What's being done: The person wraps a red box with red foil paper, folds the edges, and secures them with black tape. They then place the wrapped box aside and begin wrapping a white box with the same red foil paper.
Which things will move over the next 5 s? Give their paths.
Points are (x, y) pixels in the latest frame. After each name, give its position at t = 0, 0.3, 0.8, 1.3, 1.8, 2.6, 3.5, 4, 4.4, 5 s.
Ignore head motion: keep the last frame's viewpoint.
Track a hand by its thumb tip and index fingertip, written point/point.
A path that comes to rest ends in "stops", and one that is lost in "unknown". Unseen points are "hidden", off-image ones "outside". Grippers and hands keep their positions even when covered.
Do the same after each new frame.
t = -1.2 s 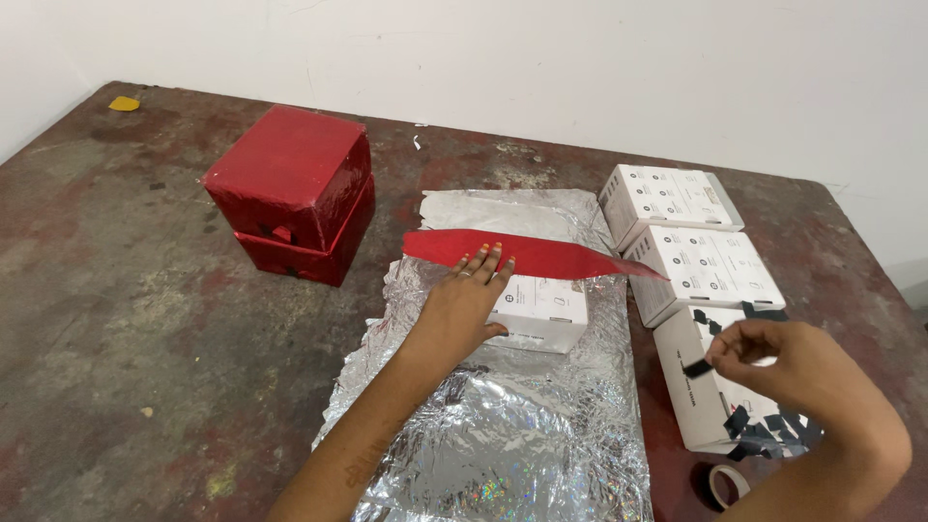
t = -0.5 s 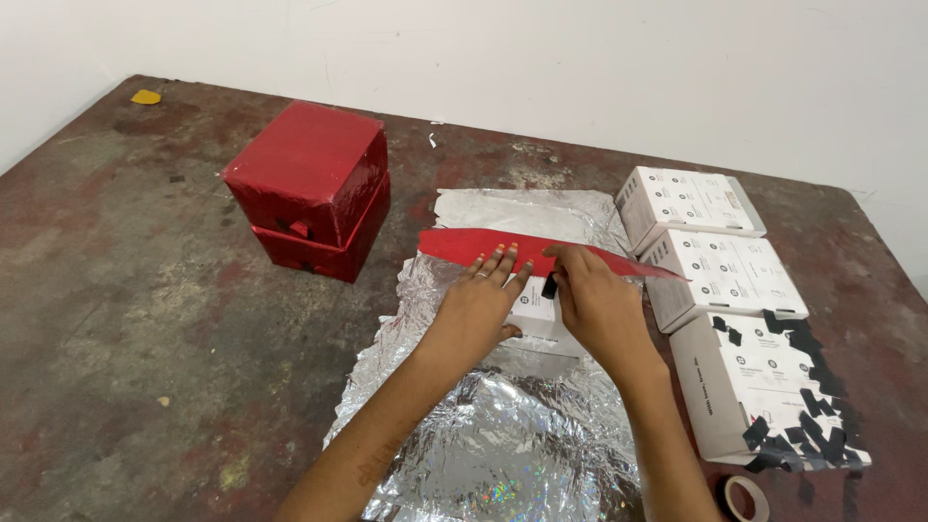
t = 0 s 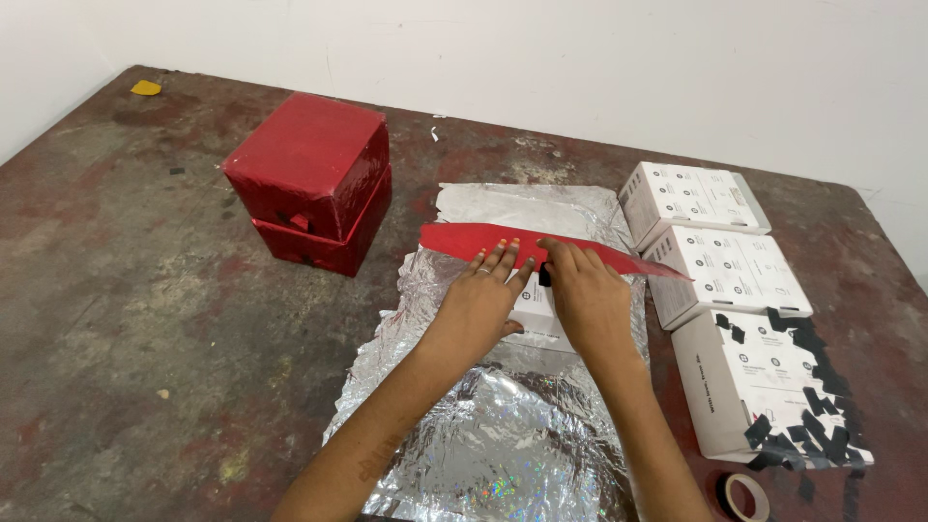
left hand: (516, 329)/(529, 260) (516, 328)/(530, 258) (517, 329)/(531, 257) (518, 330)/(531, 258) (518, 329)/(532, 257) (530, 338)/(541, 259) (519, 352)/(537, 276) (470, 234)/(435, 193) (443, 220)/(454, 213) (442, 235)/(443, 214)
right hand: (545, 266)/(546, 244) (547, 273)/(549, 243) (567, 283)/(549, 265) (586, 295)/(551, 266) (592, 323)/(551, 289) (595, 327)/(554, 288) (586, 305)/(562, 268) (688, 265)/(704, 241) (695, 254)/(673, 245) (679, 256)/(659, 264)

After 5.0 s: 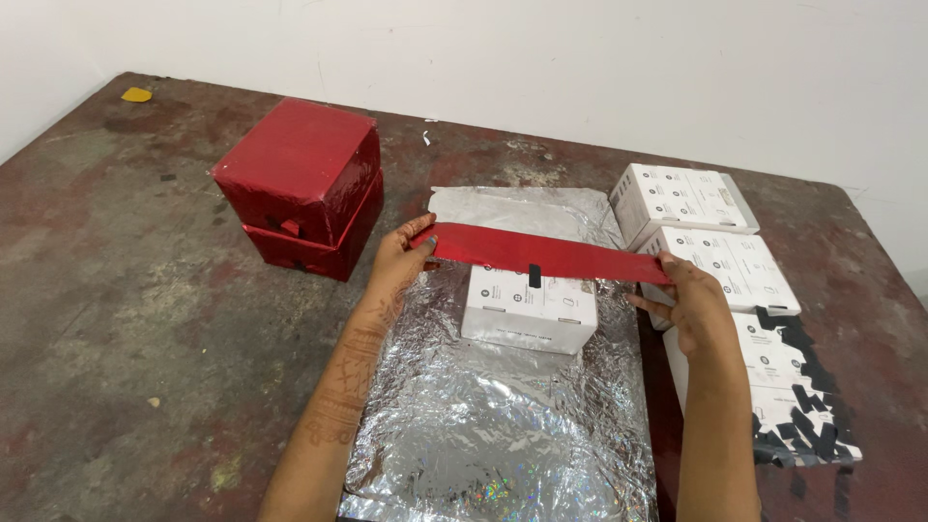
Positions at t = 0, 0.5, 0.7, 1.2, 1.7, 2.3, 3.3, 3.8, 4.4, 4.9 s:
red foil wrapping sheet with silver backing: (535, 252) (536, 253) (536, 252) (537, 252) (535, 255) (537, 256) (542, 356) (545, 368) (556, 319) (553, 297)
left hand: (434, 239)/(435, 218) (433, 242)/(433, 221) (433, 243)/(431, 218) (420, 240)/(403, 211) (561, 490)/(618, 406) (576, 436)/(578, 416) (441, 351)/(452, 354) (431, 347)/(451, 344) (424, 291)/(449, 281) (425, 239)/(442, 213)
right hand: (669, 256)/(650, 264) (649, 285)/(658, 260) (647, 284)/(656, 256) (659, 279)/(678, 249) (700, 278)/(743, 230) (675, 292)/(714, 235) (653, 344)/(661, 335) (703, 382)/(685, 361) (728, 327)/(720, 310) (677, 259)/(689, 239)

